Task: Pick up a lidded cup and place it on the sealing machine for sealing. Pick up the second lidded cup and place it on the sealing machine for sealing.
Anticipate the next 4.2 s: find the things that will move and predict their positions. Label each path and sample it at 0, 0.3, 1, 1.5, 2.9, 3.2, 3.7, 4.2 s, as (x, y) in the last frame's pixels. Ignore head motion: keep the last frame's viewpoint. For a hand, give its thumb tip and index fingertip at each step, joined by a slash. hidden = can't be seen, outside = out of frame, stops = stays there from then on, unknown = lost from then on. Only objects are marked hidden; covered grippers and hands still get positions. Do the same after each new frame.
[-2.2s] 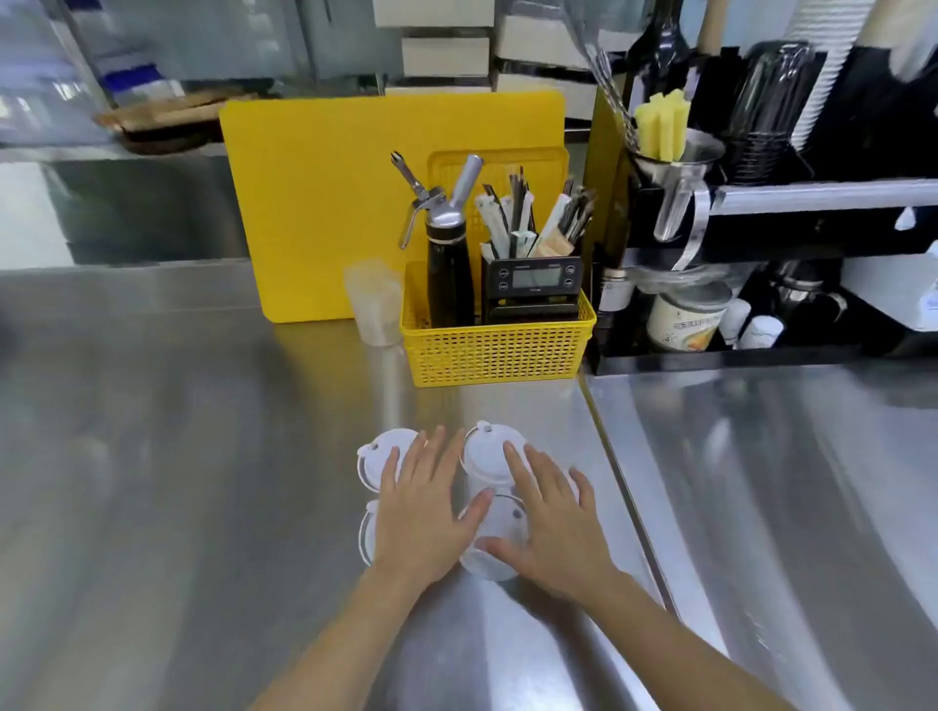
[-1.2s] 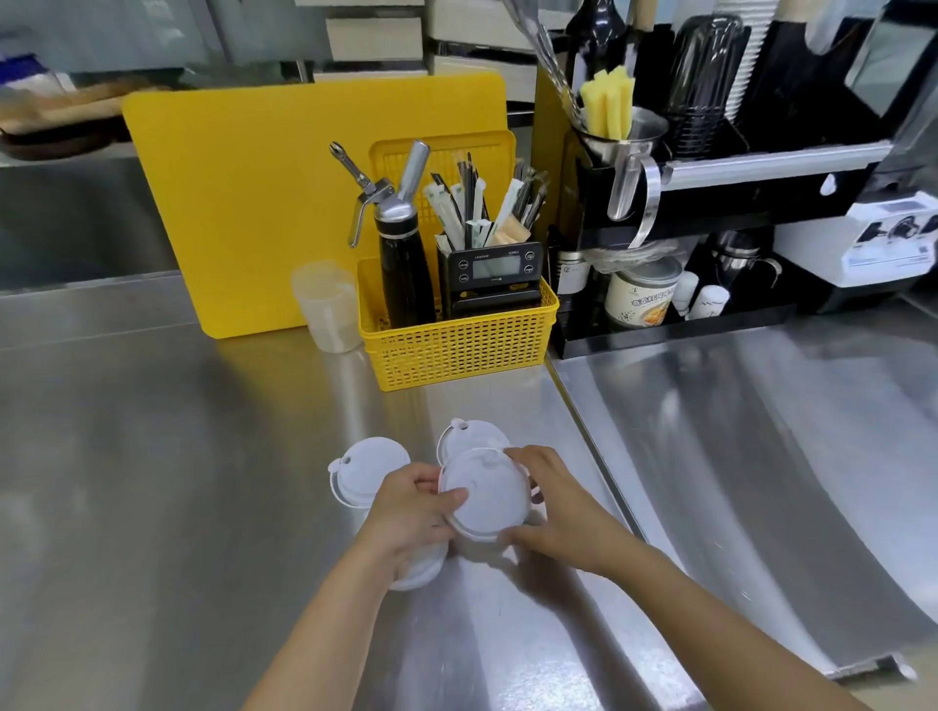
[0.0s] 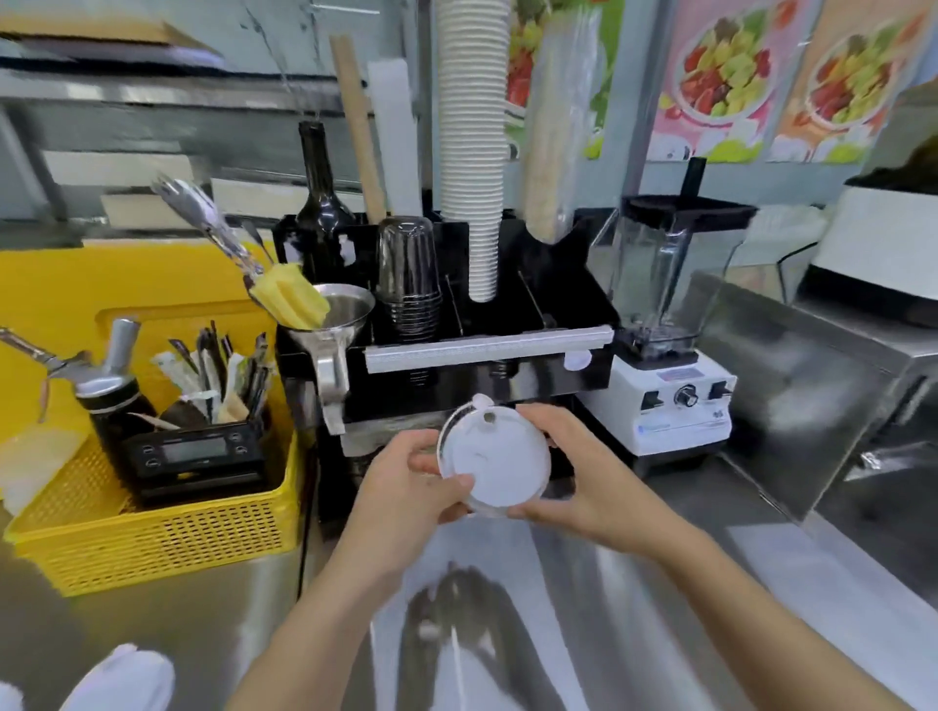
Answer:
white plastic cup lid: (494, 457) (578, 419) (585, 269) (566, 302) hidden hidden hidden hidden
left hand: (471, 473)/(454, 436) (555, 443)/(533, 416) (578, 275)/(548, 230) (569, 320)/(551, 293) (317, 445)/(297, 365) (23, 655)/(32, 552) outside outside
right hand: (499, 506)/(500, 408) (560, 471)/(572, 370) (577, 298)/(584, 229) (565, 330)/(560, 290) (364, 476)/(357, 346) (89, 689)/(106, 514) outside outside

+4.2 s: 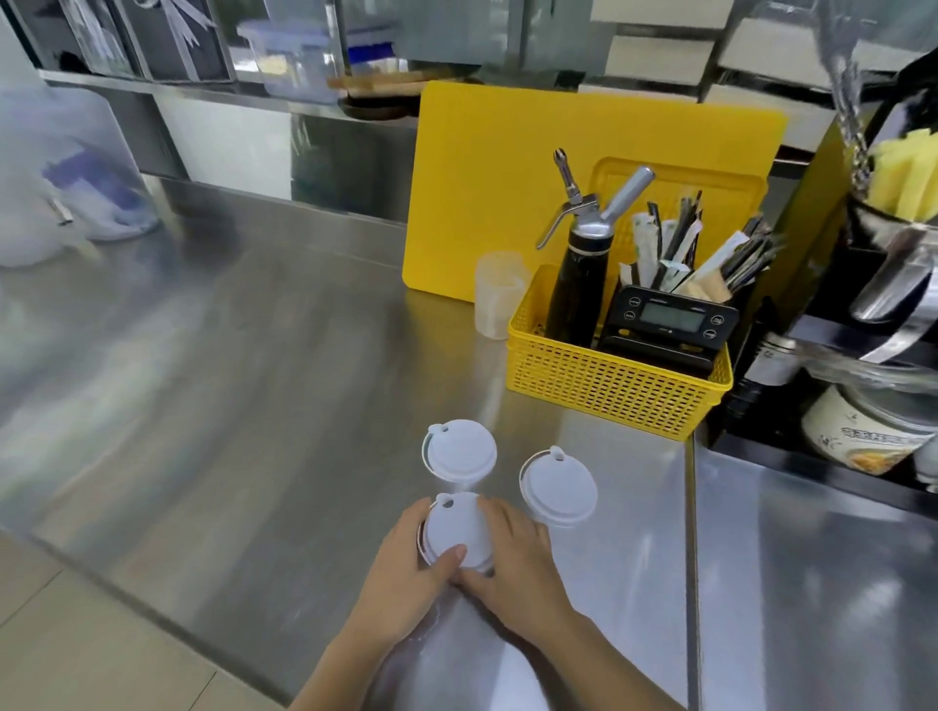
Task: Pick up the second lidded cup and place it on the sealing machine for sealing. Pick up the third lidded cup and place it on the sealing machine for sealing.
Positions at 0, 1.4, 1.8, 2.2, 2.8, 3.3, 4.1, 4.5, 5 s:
white plastic cup lid: (456, 532) outside outside outside hidden hidden hidden hidden hidden
white plastic cup lid: (558, 488) (558, 488) (558, 488) (558, 488) (558, 488) (558, 488) (558, 488) (560, 488) (661, 390)
left hand: (466, 550)/(457, 505) outside outside outside outside outside (563, 497)/(539, 452) (581, 515)/(557, 468) (683, 432)/(651, 371)
right hand: (447, 554)/(467, 493) outside outside outside outside outside (557, 498)/(576, 411) (563, 511)/(573, 452) (684, 421)/(706, 356)

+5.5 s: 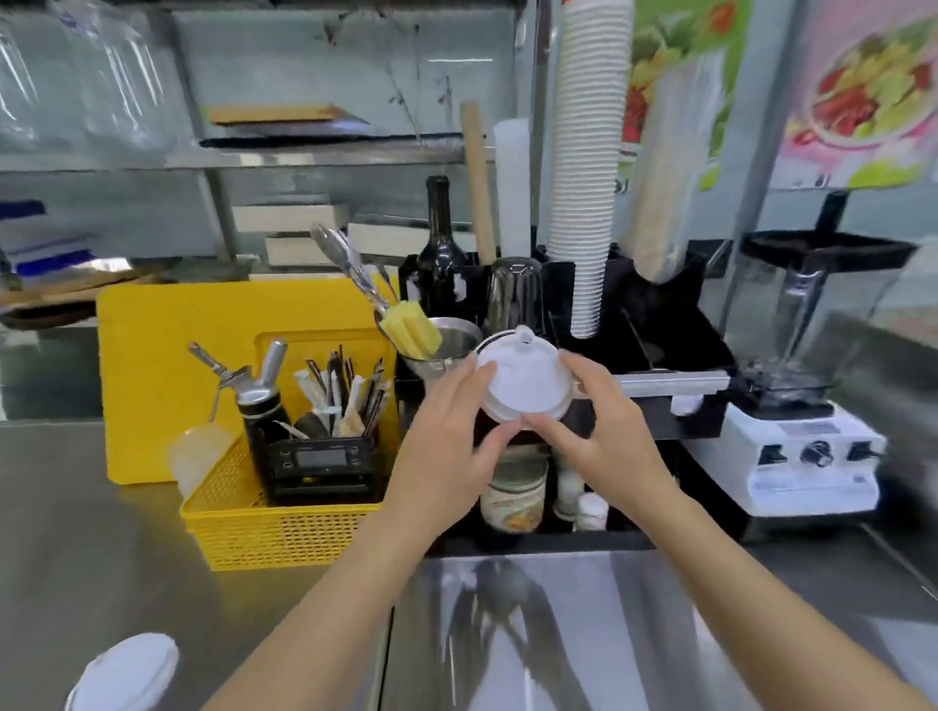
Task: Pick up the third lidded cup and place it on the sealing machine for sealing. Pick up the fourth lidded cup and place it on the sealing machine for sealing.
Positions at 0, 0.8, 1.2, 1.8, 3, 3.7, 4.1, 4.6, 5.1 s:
white plastic cup lid: (523, 377) (684, 328) (678, 365) hidden hidden hidden hidden hidden hidden
white plastic cup lid: (126, 676) (126, 676) (126, 676) (126, 676) (126, 676) (135, 659) (223, 652) (413, 472) (660, 336)
left hand: (520, 420)/(493, 361) (680, 343)/(668, 310) (670, 350)/(647, 342) (677, 356)/(648, 317) (82, 693)/(77, 641) (130, 676)/(119, 631) (196, 675)/(202, 618) (393, 481)/(388, 440) (678, 376)/(645, 298)
right hand: (524, 416)/(550, 353) (678, 339)/(685, 326) (675, 358)/(675, 342) (661, 354)/(656, 301) outside/(154, 592) (127, 684)/(158, 622) (235, 672)/(250, 608) (409, 521)/(426, 425) (656, 373)/(667, 311)

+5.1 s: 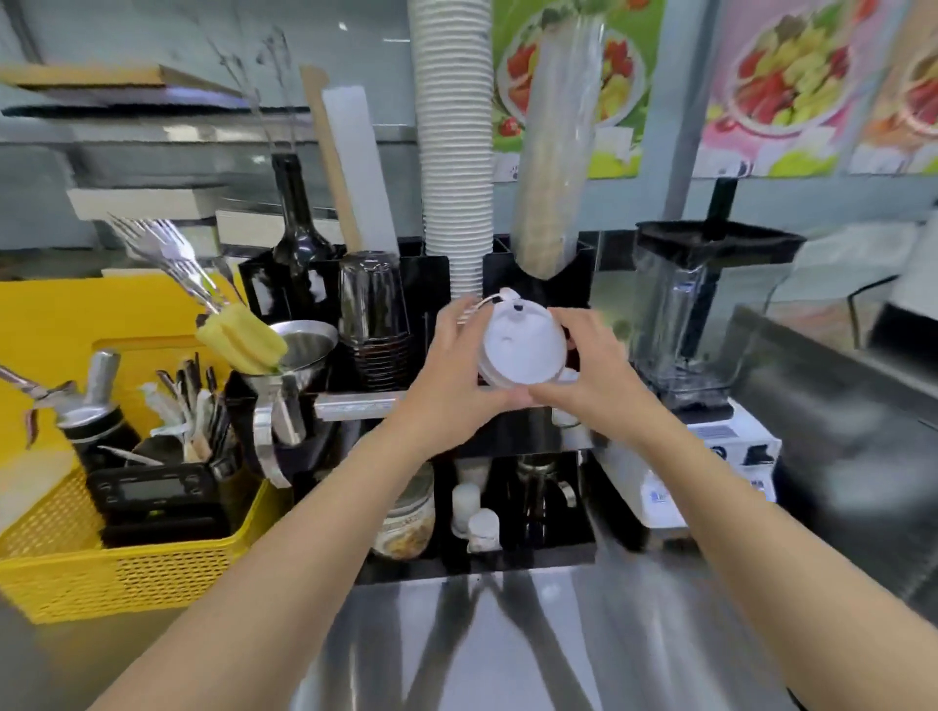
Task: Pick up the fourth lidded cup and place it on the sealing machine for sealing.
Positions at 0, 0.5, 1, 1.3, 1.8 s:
white plastic cup lid: (522, 343) (558, 333) (557, 351) (560, 349) (555, 360)
left hand: (534, 392)/(503, 300) (557, 356)/(546, 311) (549, 365)/(542, 334) (550, 363)/(543, 327) (549, 368)/(537, 354)
right hand: (507, 388)/(531, 314) (553, 363)/(564, 331) (568, 379)/(558, 337) (566, 375)/(542, 311) (576, 378)/(560, 347)

